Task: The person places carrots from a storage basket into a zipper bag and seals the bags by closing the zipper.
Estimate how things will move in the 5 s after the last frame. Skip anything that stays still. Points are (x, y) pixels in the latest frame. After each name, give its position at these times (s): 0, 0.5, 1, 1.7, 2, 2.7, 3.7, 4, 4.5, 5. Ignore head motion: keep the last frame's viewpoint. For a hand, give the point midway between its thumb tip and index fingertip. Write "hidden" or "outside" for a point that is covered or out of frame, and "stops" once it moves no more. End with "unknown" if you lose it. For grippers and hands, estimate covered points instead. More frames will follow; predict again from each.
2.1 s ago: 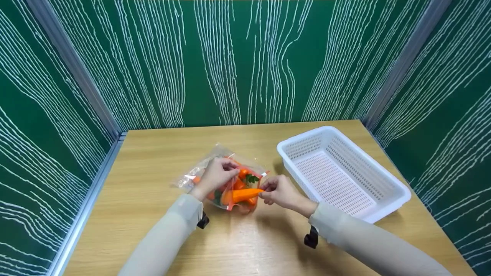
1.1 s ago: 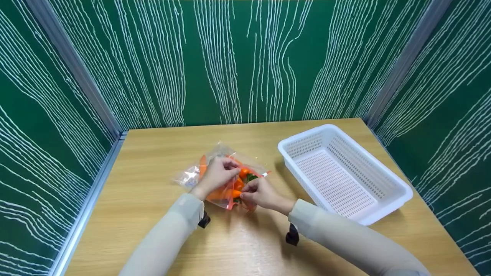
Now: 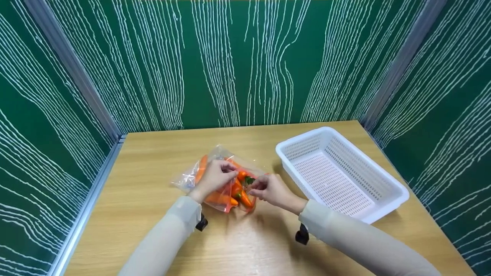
clear zipper bag with red seal: (222, 185) (223, 185) (223, 185) (222, 185) (221, 184) (226, 180) (235, 170) (236, 168) (238, 163) (237, 158)
left hand: (248, 169) (248, 170) (247, 170) (245, 170) (243, 169) (244, 166) (244, 178) (244, 175) (234, 166) (219, 154)
right hand: (260, 190) (269, 184) (268, 178) (263, 174) (260, 174) (263, 169) (270, 156) (269, 157) (273, 153) (282, 143)

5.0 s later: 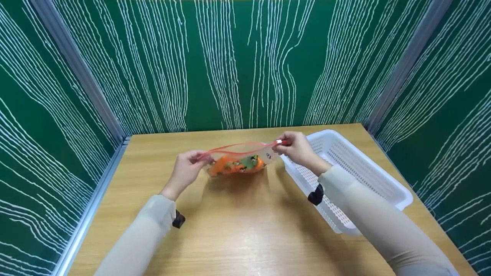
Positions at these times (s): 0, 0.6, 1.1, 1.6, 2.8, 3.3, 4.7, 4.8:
left hand: (222, 156) (216, 145) (211, 140) (213, 132) (264, 133) (261, 133) (278, 135) (278, 135)
right hand: (284, 145) (286, 143) (284, 142) (282, 138) stops

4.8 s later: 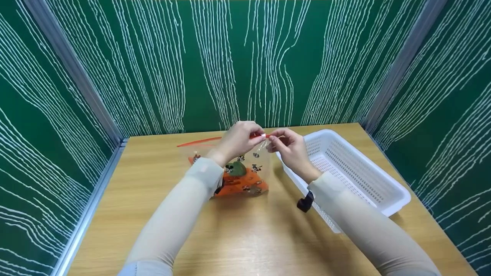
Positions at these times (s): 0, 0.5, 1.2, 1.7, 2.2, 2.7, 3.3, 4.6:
left hand: (275, 136) (277, 135) (265, 135) (254, 136) (242, 136) (237, 136) (235, 137) (211, 138)

